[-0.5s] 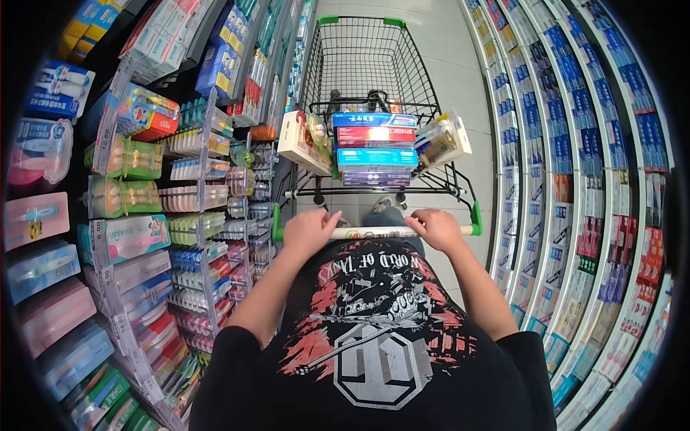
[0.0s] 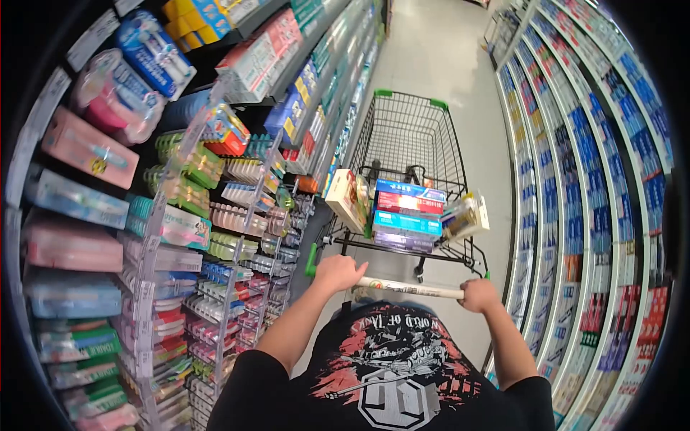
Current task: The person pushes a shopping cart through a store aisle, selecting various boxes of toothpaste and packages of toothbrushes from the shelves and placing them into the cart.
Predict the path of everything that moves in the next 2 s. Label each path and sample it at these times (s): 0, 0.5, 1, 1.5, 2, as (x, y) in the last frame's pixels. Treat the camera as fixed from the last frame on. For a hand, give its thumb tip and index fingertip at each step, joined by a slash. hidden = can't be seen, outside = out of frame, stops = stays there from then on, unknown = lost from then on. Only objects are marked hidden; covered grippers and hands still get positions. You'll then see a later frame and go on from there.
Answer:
wire shopping cart with green corners: (408, 192) (412, 212) (405, 243) (387, 278) (376, 297)
left hand: (365, 264)/(350, 274) (356, 271)/(345, 280) (326, 295)/(317, 303) (324, 332)/(312, 332) (320, 340)/(308, 339)
right hand: (459, 299)/(465, 295) (458, 306)/(459, 304) (439, 333)/(441, 331) (404, 364)/(419, 353) (401, 373)/(416, 363)

